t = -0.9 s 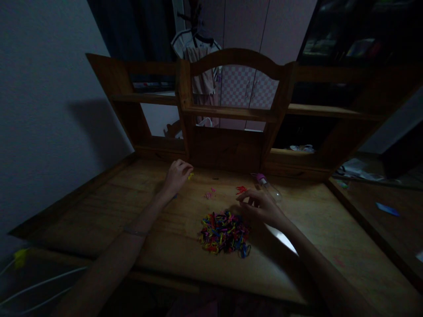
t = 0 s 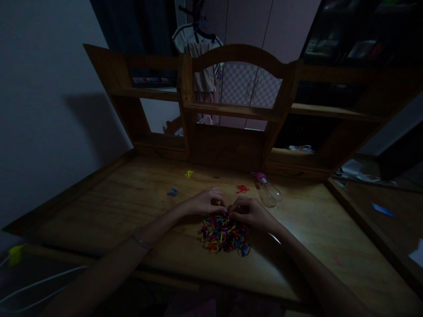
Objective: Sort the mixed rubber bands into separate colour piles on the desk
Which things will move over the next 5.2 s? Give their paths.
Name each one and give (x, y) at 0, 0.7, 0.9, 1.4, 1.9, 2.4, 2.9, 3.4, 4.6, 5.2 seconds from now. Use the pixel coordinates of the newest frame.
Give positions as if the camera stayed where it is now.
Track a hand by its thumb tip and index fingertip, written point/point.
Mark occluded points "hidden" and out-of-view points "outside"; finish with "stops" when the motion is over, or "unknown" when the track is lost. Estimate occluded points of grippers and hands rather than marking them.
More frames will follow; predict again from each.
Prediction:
yellow rubber band: hidden (235, 215) (235, 215) (235, 213) (239, 199) (230, 177) (209, 160) (199, 161) hidden hidden
pink rubber band: hidden hidden hidden (231, 216) (229, 211) (208, 177) (212, 185) hidden hidden hidden
left hand: (228, 213)/(226, 212) (227, 217)/(227, 216) (227, 220)/(228, 216) (229, 221)/(232, 213) (229, 216)/(230, 212) (207, 178)/(208, 178) (212, 187)/(215, 186) (212, 188)/(218, 188) (213, 187)/(215, 188) (213, 186)/(214, 187)
right hand: (232, 216)/(230, 215) (238, 215)/(236, 214) (237, 216)/(237, 214) (235, 215)/(237, 213) (242, 200)/(241, 200) (233, 177)/(233, 177) (210, 160)/(211, 160) (201, 161)/(200, 160) (245, 221)/(238, 215) (230, 219)/(230, 218)

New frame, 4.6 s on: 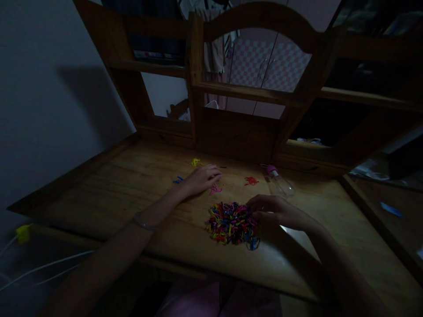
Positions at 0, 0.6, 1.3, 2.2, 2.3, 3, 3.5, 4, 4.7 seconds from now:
red rubber band: hidden (235, 212) (250, 200) (253, 191) (256, 186) hidden hidden hidden hidden
black rubber band: hidden hidden hidden hidden hidden hidden hidden (238, 203) (243, 192)
left hand: (221, 177)/(223, 178) (221, 176)/(222, 177) (220, 175)/(222, 176) (220, 175)/(221, 176) (220, 175)/(222, 177) (220, 175)/(222, 177) (221, 176)/(222, 177) (223, 176)/(225, 178) (239, 190)/(242, 188)
right hand: (256, 215)/(248, 208) (239, 212)/(239, 211) (252, 201)/(250, 204) (258, 189)/(255, 195) (261, 186)/(257, 188) (246, 205)/(241, 200) (238, 220)/(232, 218) (244, 207)/(239, 204) (246, 199)/(245, 194)

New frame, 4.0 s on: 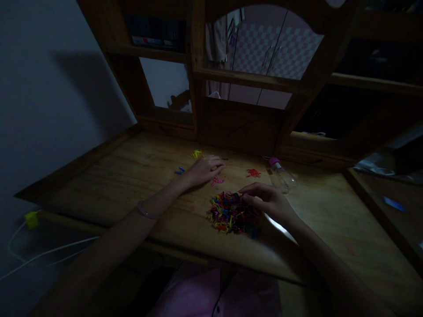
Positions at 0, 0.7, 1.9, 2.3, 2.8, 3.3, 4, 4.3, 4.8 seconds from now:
black rubber band: (240, 194) (245, 182) (236, 173) (236, 175) (244, 184) (244, 186) (226, 159) hidden hidden
black rubber band: hidden hidden (237, 191) (242, 189) (246, 184) (245, 186) (226, 160) hidden hidden
left hand: (225, 168)/(226, 169) (241, 181)/(244, 179) (234, 171)/(236, 171) (235, 173)/(237, 172) (242, 183)/(246, 182) (244, 187)/(245, 186) (225, 159)/(229, 157) (233, 173)/(235, 173) (237, 189)/(242, 190)
right hand: (246, 197)/(241, 194) (248, 190)/(247, 184) (241, 194)/(240, 194) (248, 190)/(242, 190) (251, 186)/(250, 184) (249, 188)/(248, 187) (263, 179)/(256, 180) (261, 183)/(255, 183) (250, 202)/(246, 201)

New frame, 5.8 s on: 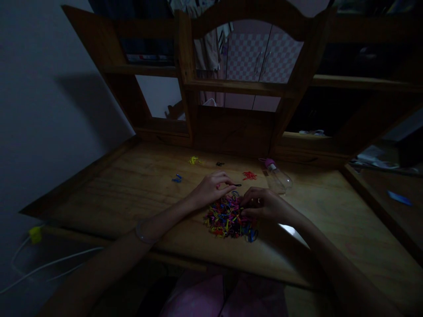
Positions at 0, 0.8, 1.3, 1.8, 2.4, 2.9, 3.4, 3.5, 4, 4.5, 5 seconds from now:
black rubber band: (238, 185) (240, 191) (241, 193) (242, 194) (241, 192) (220, 163) hidden hidden hidden hidden hidden
black rubber band: hidden hidden hidden hidden hidden hidden hidden hidden (244, 199) (227, 169) hidden
left hand: (236, 188)/(236, 186) (237, 193)/(237, 192) (239, 196)/(240, 195) (239, 197)/(239, 195) (239, 196)/(239, 195) (220, 162)/(219, 163) (234, 204)/(238, 201) (234, 210)/(239, 207) (246, 205)/(243, 202) (228, 174)/(227, 173) (227, 184)/(230, 183)
right hand: (245, 214)/(241, 208) (245, 207)/(245, 204) (246, 207)/(245, 201) (248, 204)/(246, 197) (247, 197)/(246, 193) (251, 187)/(249, 187) (247, 210)/(242, 205) (245, 212)/(241, 206) (248, 197)/(247, 197) (252, 185)/(249, 186) (253, 185)/(249, 186)

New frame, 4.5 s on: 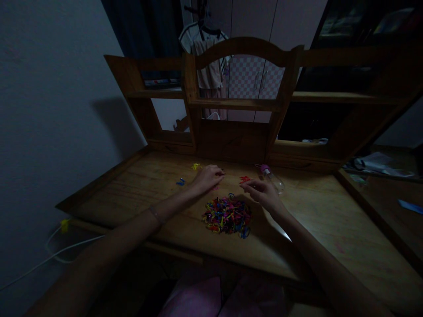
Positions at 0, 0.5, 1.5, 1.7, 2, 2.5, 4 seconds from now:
light blue rubber band: hidden hidden hidden hidden hidden (213, 204) (203, 191)
left hand: (225, 178)/(224, 177) (223, 186)/(226, 185) (181, 180)/(180, 180) (181, 179)/(184, 178) (180, 178)/(184, 180) (210, 204)/(219, 204) (201, 195)/(204, 191)
right hand: (244, 185)/(242, 188) (245, 186)/(243, 188) (248, 185)/(245, 188) (249, 185)/(246, 188) (249, 185)/(246, 188) (243, 202)/(244, 199) (237, 196)/(237, 198)

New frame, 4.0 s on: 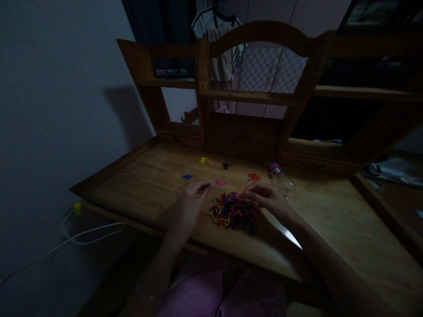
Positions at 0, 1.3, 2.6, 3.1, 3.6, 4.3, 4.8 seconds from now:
light blue rubber band: (212, 186) (180, 181) (180, 181) (179, 181) (179, 181) hidden hidden
blue rubber band: hidden (247, 231) (238, 227) (192, 181) (187, 178) hidden hidden
left hand: (209, 189)/(212, 186) (249, 234)/(252, 236) (236, 228)/(239, 226) (193, 186)/(193, 182) (177, 175)/(179, 178) (225, 213)/(232, 209) (227, 210)/(229, 210)
right hand: (247, 194)/(246, 196) (256, 187)/(251, 190) (258, 186)/(254, 189) (257, 186)/(252, 189) (258, 185)/(252, 188) (255, 187)/(251, 191) (254, 188)/(250, 192)

